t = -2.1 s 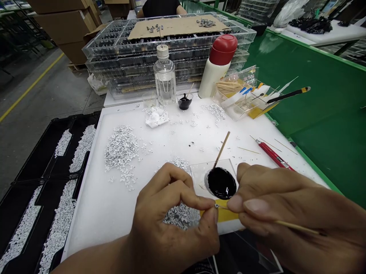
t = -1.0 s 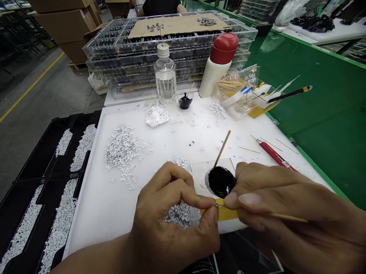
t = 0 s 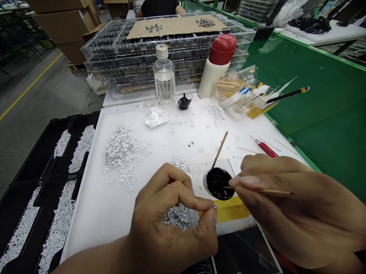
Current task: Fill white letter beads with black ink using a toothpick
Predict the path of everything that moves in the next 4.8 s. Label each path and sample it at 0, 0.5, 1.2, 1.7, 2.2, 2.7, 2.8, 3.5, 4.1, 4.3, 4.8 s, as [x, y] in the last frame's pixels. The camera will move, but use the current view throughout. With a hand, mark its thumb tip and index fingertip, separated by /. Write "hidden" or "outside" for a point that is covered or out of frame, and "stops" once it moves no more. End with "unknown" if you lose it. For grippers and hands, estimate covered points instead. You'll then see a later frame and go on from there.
ink-tipped wooden toothpick: [259, 190] [278, 209] [283, 224] [272, 223] [276, 226] [278, 229] [276, 230] [271, 227] [273, 226] [276, 228] [273, 227]
right hand: [235, 192]/[240, 182] [241, 211]/[259, 200] [242, 215]/[255, 203] [240, 220]/[246, 208] [243, 223]/[252, 209] [241, 230]/[248, 213] [240, 230]/[244, 209] [238, 229]/[242, 203] [242, 227]/[245, 208] [244, 225]/[245, 207] [241, 223]/[245, 206]

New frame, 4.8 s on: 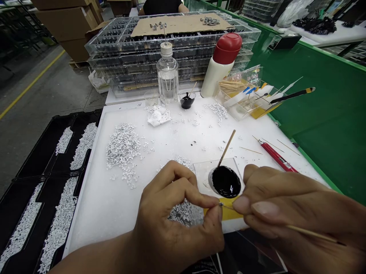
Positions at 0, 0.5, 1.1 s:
right hand: [248, 221]/[258, 203] [249, 224]/[260, 206] outside/[258, 229]

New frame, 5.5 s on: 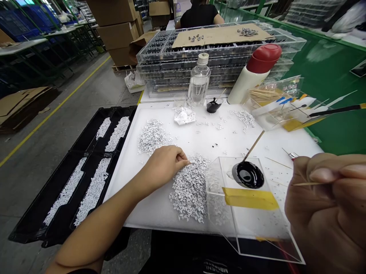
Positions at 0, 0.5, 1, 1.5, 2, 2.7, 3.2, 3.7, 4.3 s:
ink-tipped wooden toothpick: hidden [360, 182] [334, 191] [299, 188] [296, 187] [321, 196] [308, 199] [306, 203] [307, 199]
white letter bead: [189, 162] [200, 148] [243, 194] [247, 192] stops
left hand: [191, 162]/[186, 166] [197, 148]/[196, 151] [228, 188]/[233, 192] [229, 183]/[239, 192] [229, 183]/[239, 191] [230, 184]/[237, 191] [229, 183]/[236, 190] stops

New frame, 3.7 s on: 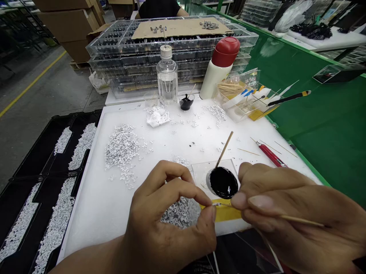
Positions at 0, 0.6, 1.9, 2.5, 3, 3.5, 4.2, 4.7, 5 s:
ink-tipped wooden toothpick: [275, 215] [275, 216] [297, 222] [263, 194] [284, 221] [276, 218] [270, 215] [267, 210] [276, 214]
right hand: [239, 269]/[261, 231] [242, 215]/[251, 205] unknown

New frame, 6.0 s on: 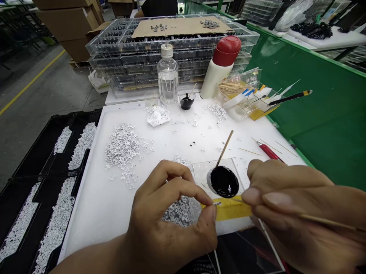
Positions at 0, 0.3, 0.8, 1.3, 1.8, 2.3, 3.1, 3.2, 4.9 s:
ink-tipped wooden toothpick: [299, 215] [287, 223] [280, 220] [276, 217] [274, 215] [291, 217] [290, 221] [286, 223] hidden
right hand: [244, 210]/[264, 196] [244, 217]/[259, 203] [239, 214]/[250, 204] [245, 273]/[258, 219] [239, 217]/[245, 197] unknown

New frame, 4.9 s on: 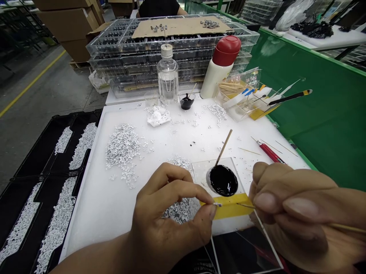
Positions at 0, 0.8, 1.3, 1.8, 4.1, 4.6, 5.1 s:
ink-tipped wooden toothpick: hidden [268, 218] [239, 210] hidden hidden hidden [296, 117]
white letter bead: [217, 204] [215, 206] [208, 211] [207, 210] [153, 152] hidden hidden
left hand: [202, 198]/[212, 205] [201, 200]/[209, 205] [205, 211]/[201, 222] [205, 212]/[198, 224] [146, 155]/[148, 160] [140, 136]/[136, 131] [161, 114]/[157, 108]

